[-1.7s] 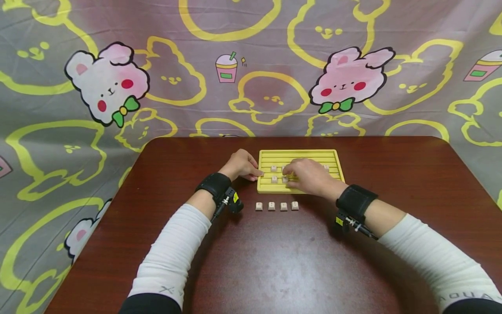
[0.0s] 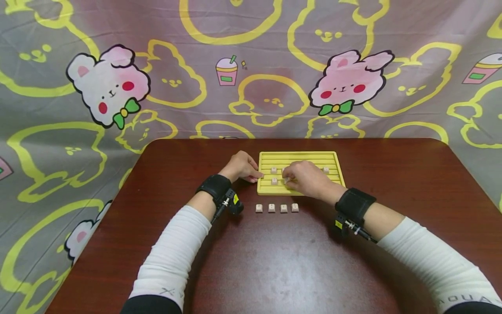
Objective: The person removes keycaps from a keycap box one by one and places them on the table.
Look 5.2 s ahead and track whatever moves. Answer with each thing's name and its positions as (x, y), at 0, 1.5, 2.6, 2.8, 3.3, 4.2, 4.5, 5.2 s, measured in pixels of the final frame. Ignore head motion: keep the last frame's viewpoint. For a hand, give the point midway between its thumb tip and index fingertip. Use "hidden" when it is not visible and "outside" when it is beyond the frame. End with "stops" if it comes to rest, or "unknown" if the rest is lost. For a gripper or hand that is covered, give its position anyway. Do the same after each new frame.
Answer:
small beige keycap: (285, 181) (300, 186) (305, 198) (307, 200) (307, 205) stops
right hand: (272, 182) (285, 187) (291, 199) (291, 201) (292, 204) stops

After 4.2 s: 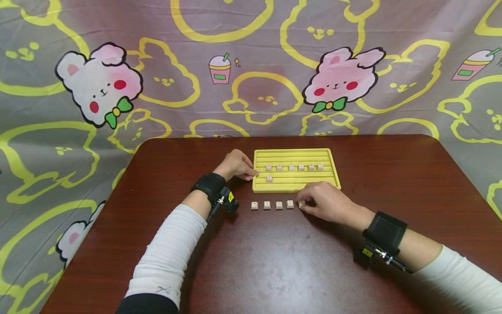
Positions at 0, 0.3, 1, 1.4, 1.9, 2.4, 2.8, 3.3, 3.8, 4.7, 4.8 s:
right hand: (286, 204) (286, 204) (285, 203) (282, 203) (280, 194) (267, 181) (262, 178) (256, 177) stops

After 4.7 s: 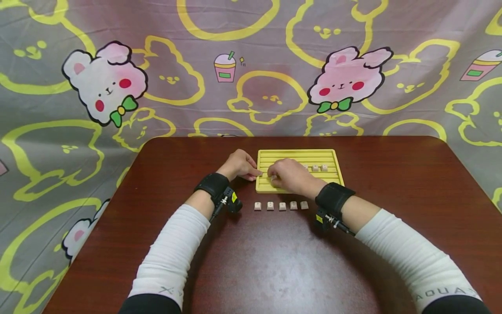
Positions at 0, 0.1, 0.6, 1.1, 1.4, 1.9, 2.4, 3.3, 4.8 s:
small beige keycap: (272, 179) (272, 179) (274, 178) (280, 178) (284, 180) (289, 185) (297, 191) (308, 197) (316, 205)
right hand: (261, 180) (261, 180) (262, 180) (266, 180) (269, 182) (274, 187) (281, 192) (292, 197) (299, 205)

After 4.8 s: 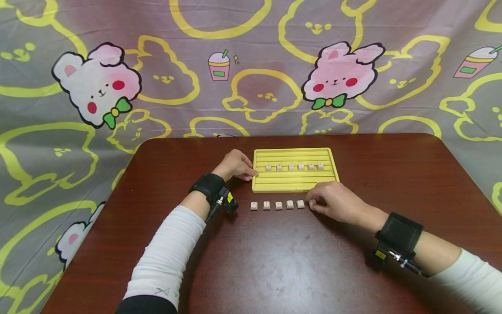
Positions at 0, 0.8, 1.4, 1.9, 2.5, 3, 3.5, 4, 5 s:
right hand: (296, 203) (294, 204) (294, 205) (294, 203) (298, 198) (304, 178) (306, 168) stops

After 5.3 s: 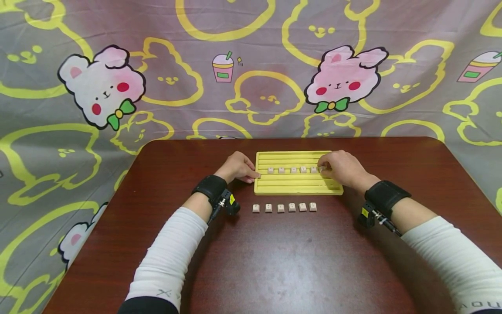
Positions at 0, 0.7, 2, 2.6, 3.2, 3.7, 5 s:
small beige keycap: (322, 168) (324, 168) (327, 174) (330, 181) (331, 192) (333, 200) (328, 205)
right hand: (307, 171) (308, 168) (310, 175) (314, 181) (315, 193) (317, 199) (312, 205)

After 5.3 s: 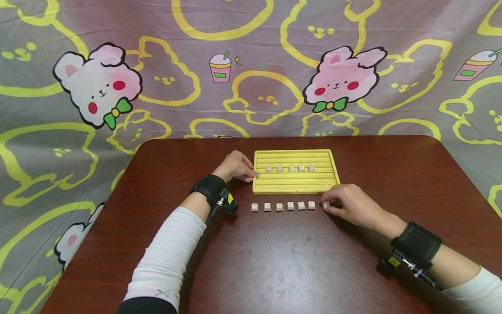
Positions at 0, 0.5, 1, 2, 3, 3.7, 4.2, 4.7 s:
right hand: (309, 205) (307, 204) (307, 204) (308, 201) (305, 176) (298, 170) (296, 169) (294, 169)

